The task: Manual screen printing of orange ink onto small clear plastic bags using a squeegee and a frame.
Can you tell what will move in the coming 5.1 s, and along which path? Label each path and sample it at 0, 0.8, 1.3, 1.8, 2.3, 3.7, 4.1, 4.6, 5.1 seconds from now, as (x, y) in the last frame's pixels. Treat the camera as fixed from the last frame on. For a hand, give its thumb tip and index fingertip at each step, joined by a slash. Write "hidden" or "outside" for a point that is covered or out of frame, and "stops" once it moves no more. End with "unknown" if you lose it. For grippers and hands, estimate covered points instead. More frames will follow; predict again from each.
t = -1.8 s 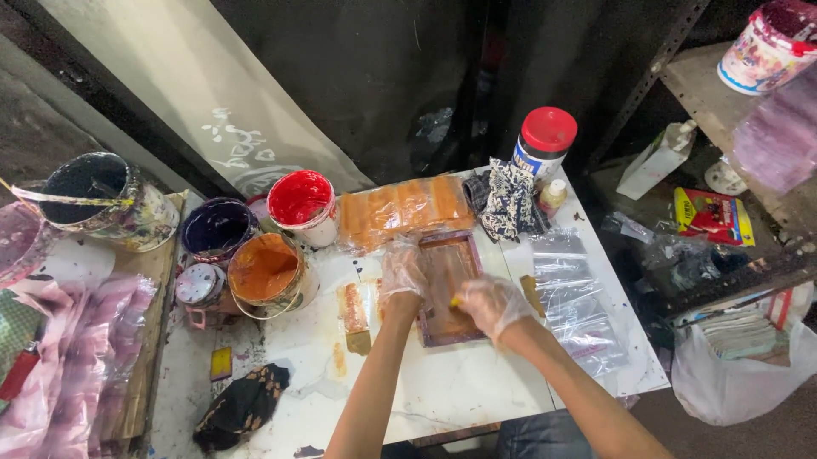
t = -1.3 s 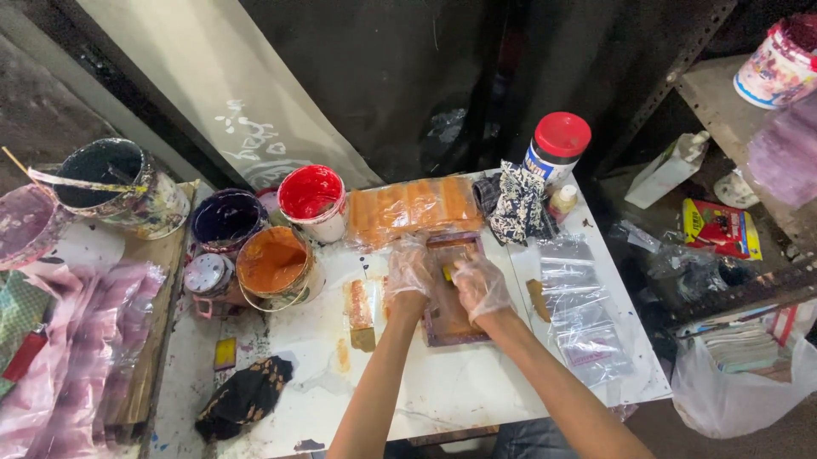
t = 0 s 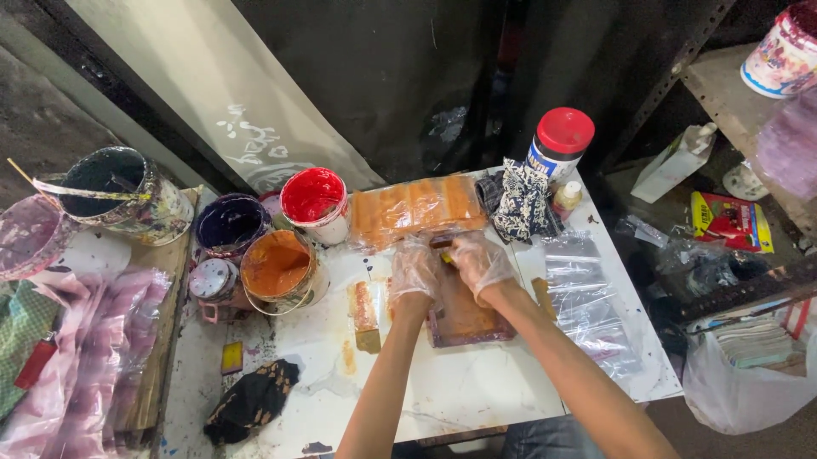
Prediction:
small yellow squeegee: (447, 256) (461, 301) (451, 265) (467, 329) (453, 269) (458, 280) (466, 302) (442, 245) (447, 247)
left hand: (432, 255)/(427, 238) (432, 261)/(426, 245) (436, 257)/(430, 249) (429, 265)/(424, 258) (426, 264)/(425, 253) (432, 246)/(427, 235) (427, 254)/(424, 242) (434, 256)/(426, 243) (403, 236)/(407, 235)
right hand: (448, 262)/(452, 258) (468, 309)/(470, 309) (458, 274)/(455, 270) (463, 338)/(477, 336) (460, 278)/(466, 279) (461, 283)/(460, 275) (469, 299)/(465, 302) (448, 240)/(442, 225) (486, 274)/(492, 265)

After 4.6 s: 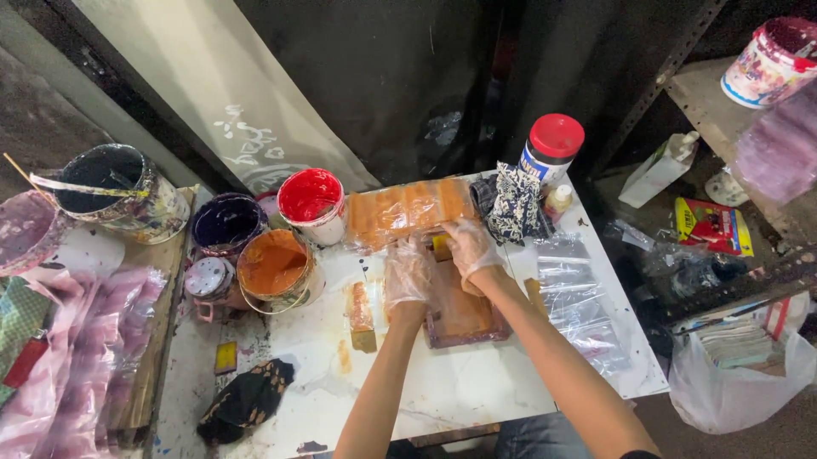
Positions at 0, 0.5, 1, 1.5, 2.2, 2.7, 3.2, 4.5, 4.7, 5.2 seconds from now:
wooden screen printing frame: (460, 291) (459, 289) (457, 285) (466, 266) (471, 281) (441, 368) stops
small yellow squeegee: (440, 245) (446, 245) (446, 245) (456, 222) (432, 237) (391, 366) stops
orange-printed plastic bag strip: (383, 303) (383, 303) (383, 303) (383, 303) (383, 303) (383, 303) (383, 303) (421, 209) (419, 204) (419, 185)
left hand: (434, 252)/(426, 239) (403, 234)/(407, 232) (408, 299)/(404, 290) (408, 299)/(402, 296) (362, 263)/(371, 270) (376, 246)/(376, 267) (371, 261)/(366, 262) (352, 197)/(356, 203) (352, 185)/(349, 185) (369, 171)/(372, 163)
right hand: (446, 241)/(440, 226) (483, 272)/(489, 264) (479, 267)/(483, 273) (479, 257)/(489, 254) (477, 245)/(473, 250) (429, 340)/(441, 337) (437, 299)/(436, 294) (491, 184)/(487, 174) (474, 171)/(468, 168) (454, 162)/(444, 160)

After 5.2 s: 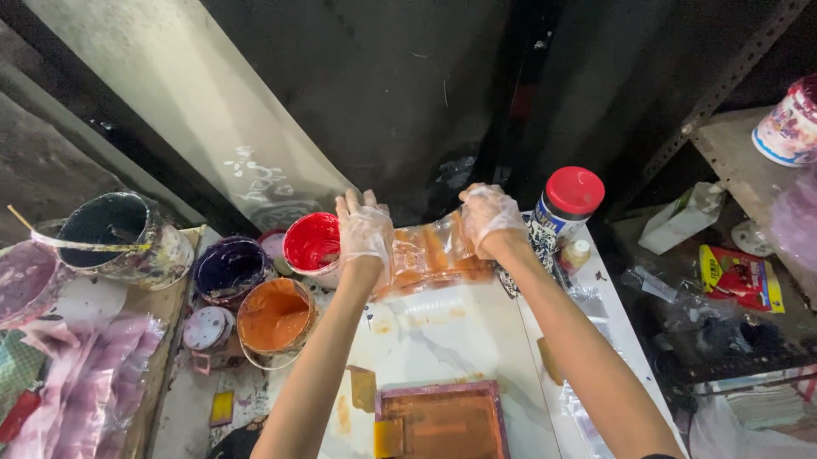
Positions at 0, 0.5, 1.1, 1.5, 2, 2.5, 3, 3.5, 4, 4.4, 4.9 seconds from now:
left hand: (376, 222)/(380, 209) (368, 221)/(368, 205) (409, 243)/(395, 227) (410, 227)/(412, 228) (486, 310)/(472, 277) (493, 370)/(492, 365) (464, 324)/(447, 321) (454, 291)/(458, 304) (583, 332)/(597, 323) (577, 353)/(567, 356) (573, 362)/(570, 359)
right hand: (466, 211)/(456, 205) (484, 222)/(483, 210) (447, 212)/(463, 200) (482, 191)/(464, 225) (509, 221)/(484, 200) (490, 253)/(461, 244) (434, 296)/(475, 248) (467, 290)/(463, 287) (616, 314)/(614, 323) (626, 320)/(616, 322) (617, 294)/(593, 287)

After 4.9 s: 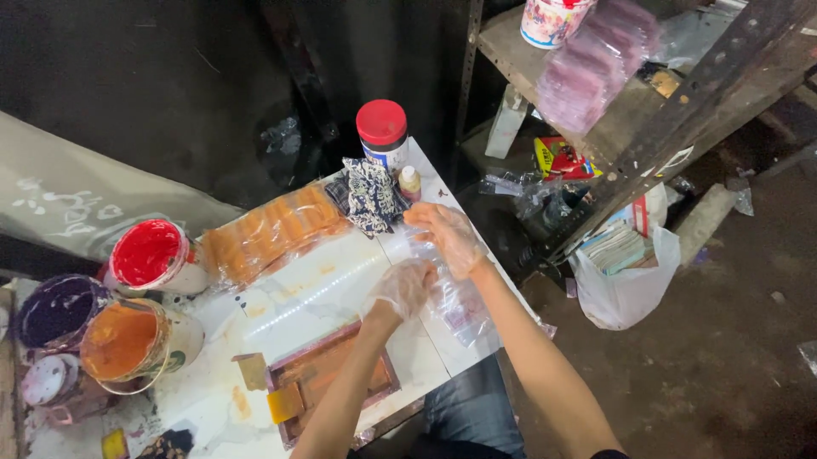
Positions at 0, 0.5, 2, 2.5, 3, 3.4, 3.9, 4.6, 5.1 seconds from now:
clear plastic bag strip: (444, 272) (436, 266) (376, 267) (337, 305) (313, 313) (316, 305) (308, 297) (309, 307) (305, 306)
left hand: (433, 277)/(435, 276) (432, 272)/(430, 278) (343, 268)/(337, 265) (302, 294)/(285, 253) (279, 333)/(273, 305) (270, 330)/(260, 308) (259, 334)/(238, 304) (255, 337)/(238, 317) (290, 297)/(269, 254)
right hand: (428, 205)/(413, 207) (414, 207)/(399, 215) (411, 254)/(411, 252) (344, 296)/(351, 296) (347, 296)/(346, 291) (356, 279)/(357, 274) (355, 273)/(350, 262) (358, 269)/(354, 254) (323, 284)/(312, 258)

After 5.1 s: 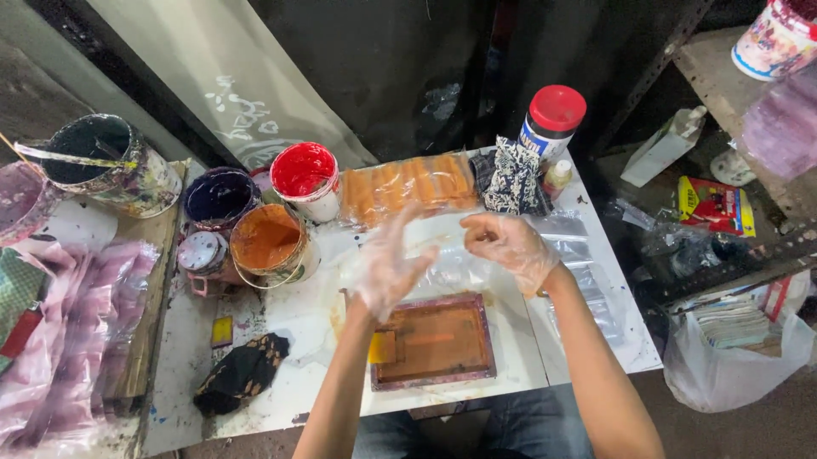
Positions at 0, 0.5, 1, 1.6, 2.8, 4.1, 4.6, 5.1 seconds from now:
left hand: (444, 249)/(429, 204) (397, 263)/(399, 239) (382, 268)/(374, 252) (384, 266)/(372, 249) (378, 264)/(367, 247) (489, 294)/(463, 246) (418, 197)/(412, 222) (340, 165)/(359, 184)
right hand: (467, 249)/(460, 222) (496, 231)/(498, 212) (493, 249)/(492, 235) (490, 251)/(495, 235) (506, 242)/(515, 228) (518, 202)/(494, 187) (444, 192)/(442, 214) (410, 313)/(416, 310)

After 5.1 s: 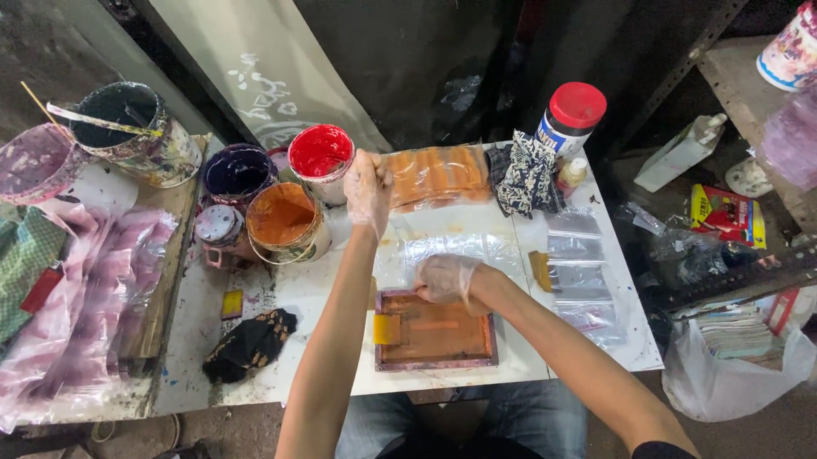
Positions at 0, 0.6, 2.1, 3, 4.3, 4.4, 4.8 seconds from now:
wooden screen printing frame: (435, 328) (449, 282) (443, 235) (406, 266) (388, 261) stops
small yellow squeegee: (387, 329) (403, 254) (446, 188) (407, 228) (416, 201) (417, 201) (406, 215)
left hand: (359, 147)/(376, 167) (364, 143)/(372, 138) (416, 221)/(403, 231) (373, 260)/(362, 244) (357, 257)/(348, 243) stops
right hand: (416, 298)/(422, 296) (447, 253)/(456, 248) (446, 193)/(445, 184) (409, 235)/(412, 223) (416, 203)/(421, 196) (421, 203)/(427, 195) (407, 219)/(412, 212)

